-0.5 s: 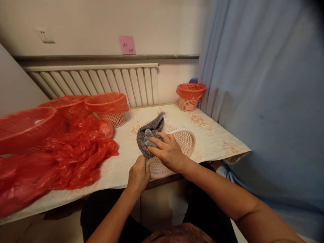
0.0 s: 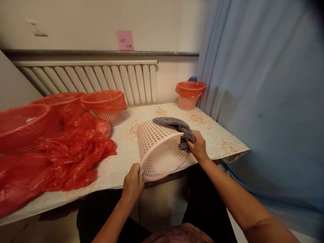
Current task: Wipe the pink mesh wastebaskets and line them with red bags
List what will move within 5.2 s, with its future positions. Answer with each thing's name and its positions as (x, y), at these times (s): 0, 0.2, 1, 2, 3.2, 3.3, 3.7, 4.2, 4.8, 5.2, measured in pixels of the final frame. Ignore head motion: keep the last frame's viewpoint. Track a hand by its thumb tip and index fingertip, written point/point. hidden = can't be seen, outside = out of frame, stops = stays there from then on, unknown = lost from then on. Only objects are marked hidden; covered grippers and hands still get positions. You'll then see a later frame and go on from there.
pink mesh wastebasket: (161, 148) (160, 149) (151, 152) (134, 151) (159, 142) (159, 142) (156, 142) (159, 143) (156, 146) (155, 149)
gray cleaning cloth: (180, 130) (186, 139) (169, 138) (165, 174) (150, 130) (150, 128) (174, 128) (147, 129) (179, 130) (181, 135)
left hand: (141, 170)/(142, 173) (140, 173)/(140, 176) (129, 160)/(131, 151) (145, 166)/(141, 155) (147, 158)/(149, 152) (146, 157)/(148, 152) (148, 161)/(149, 157) (148, 167)/(150, 160) (153, 171)/(154, 161) (150, 153)/(149, 145)
right hand: (188, 139)/(187, 132) (189, 146)/(191, 143) (172, 146)/(170, 140) (167, 174)/(168, 176) (148, 151)/(139, 142) (148, 145)/(139, 139) (177, 135)/(172, 133) (151, 147)/(144, 145) (182, 135)/(179, 135) (181, 148)/(176, 146)

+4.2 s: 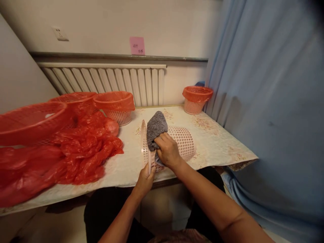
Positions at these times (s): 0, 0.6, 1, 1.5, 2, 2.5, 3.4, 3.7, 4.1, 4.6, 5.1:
pink mesh wastebasket: (167, 144) (163, 146) (164, 149) (163, 144) (163, 143) (162, 146) (163, 143) (166, 143) (162, 144) (161, 146) (163, 142)
gray cleaning cloth: (157, 130) (187, 132) (189, 138) (165, 131) (177, 138) (169, 131) (189, 136) (161, 138) (181, 129) (188, 137) (159, 136)
left hand: (156, 167)/(157, 160) (160, 171)/(161, 162) (159, 153)/(158, 145) (159, 160)/(158, 153) (161, 163)/(163, 159) (158, 173)/(163, 169) (160, 161)/(162, 152) (159, 163)/(163, 159) (160, 168)/(163, 161) (159, 156)/(159, 149) (157, 162)/(160, 157)
right hand: (160, 147)/(153, 145) (190, 138)/(186, 138) (189, 150)/(183, 148) (173, 144)/(168, 144) (177, 156)/(173, 155) (170, 138)/(166, 138) (187, 148)/(183, 147) (161, 158)/(157, 159) (183, 137)/(180, 136) (189, 147)/(185, 146) (161, 153)/(157, 154)

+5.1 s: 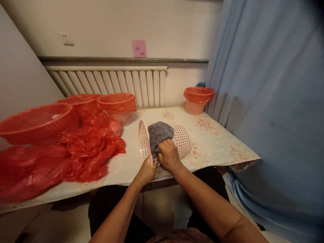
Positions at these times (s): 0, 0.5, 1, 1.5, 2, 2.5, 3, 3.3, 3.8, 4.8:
gray cleaning cloth: (160, 135) (190, 134) (160, 135) (162, 133) (189, 133) (162, 143) (183, 130) (188, 136) (162, 140) (174, 132)
left hand: (158, 160)/(161, 156) (159, 165)/(163, 160) (158, 169)/(161, 167) (159, 156)/(158, 147) (158, 157)/(159, 151) (158, 161)/(161, 160) (158, 163)/(160, 160) (160, 162)/(160, 156) (160, 161)/(164, 159) (159, 163)/(160, 154)
right hand: (162, 152)/(158, 152) (192, 141)/(188, 140) (160, 150)/(157, 151) (162, 149)/(158, 149) (190, 140)/(187, 139) (161, 165)/(157, 165) (185, 139)/(181, 139) (190, 146)/(187, 147) (163, 162)/(158, 163) (178, 143)/(174, 143)

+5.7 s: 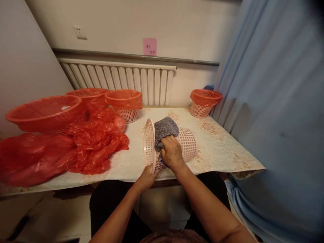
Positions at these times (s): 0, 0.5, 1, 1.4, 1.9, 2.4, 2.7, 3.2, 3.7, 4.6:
gray cleaning cloth: (166, 131) (177, 132) (185, 143) (166, 132) (173, 132) (192, 140) (168, 140) (168, 130) (190, 135) (197, 147)
left hand: (161, 170)/(164, 167) (162, 162)/(164, 153) (163, 167)/(167, 162) (161, 171)/(165, 167) (162, 159)/(163, 150) (161, 162)/(164, 155) (161, 165)/(165, 158) (162, 162)/(163, 154) (162, 156)/(162, 149) (159, 152)/(158, 152)
right hand: (166, 147)/(162, 148) (180, 145)/(176, 145) (181, 159)/(175, 156) (167, 149)/(162, 149) (176, 144)/(172, 145) (191, 151)/(188, 149) (168, 160)/(162, 157) (170, 143)/(167, 145) (192, 144)/(189, 143) (198, 157)/(195, 157)

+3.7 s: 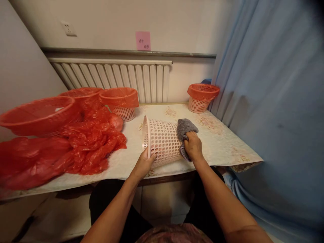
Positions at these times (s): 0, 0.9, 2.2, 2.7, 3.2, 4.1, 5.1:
gray cleaning cloth: (186, 131) (193, 143) (192, 144) (191, 145) (177, 139) (155, 121) (154, 122)
left hand: (157, 154)/(157, 146) (154, 150)/(154, 150) (157, 152)/(155, 151) (155, 154)/(155, 153) (157, 157)/(156, 152) (154, 155)/(154, 151) (155, 162)/(156, 157)
right hand: (188, 140)/(184, 139) (194, 153)/(191, 153) (192, 154)/(189, 153) (192, 153)/(188, 150) (173, 152)/(168, 145) (151, 134)/(144, 129) (152, 135)/(145, 130)

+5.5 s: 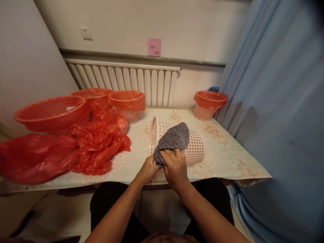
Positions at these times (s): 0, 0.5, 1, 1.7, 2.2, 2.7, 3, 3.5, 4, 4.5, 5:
pink mesh wastebasket: (176, 143) (178, 145) (178, 148) (180, 144) (178, 145) (182, 148) (178, 143) (176, 146) (176, 146) (177, 147) (174, 145)
gray cleaning cloth: (173, 140) (174, 137) (172, 130) (175, 140) (174, 128) (180, 142) (175, 139) (172, 130) (188, 133) (197, 144) (173, 130)
left hand: (164, 163)/(165, 157) (167, 166)/(169, 164) (169, 168)/(170, 161) (166, 158)/(169, 151) (169, 167)/(173, 162) (174, 161)/(177, 151) (167, 160)/(170, 152) (169, 167)/(171, 162) (170, 160)/(171, 152) (171, 162)/(172, 156) (164, 171)/(166, 171)
right hand: (166, 159)/(159, 151) (168, 152)/(162, 145) (169, 137)/(163, 135) (167, 155)/(163, 148) (171, 137)/(164, 132) (176, 160)/(169, 151) (170, 156)/(164, 148) (170, 141)/(163, 135) (186, 139)/(179, 132) (190, 155)/(185, 144) (169, 142)/(162, 134)

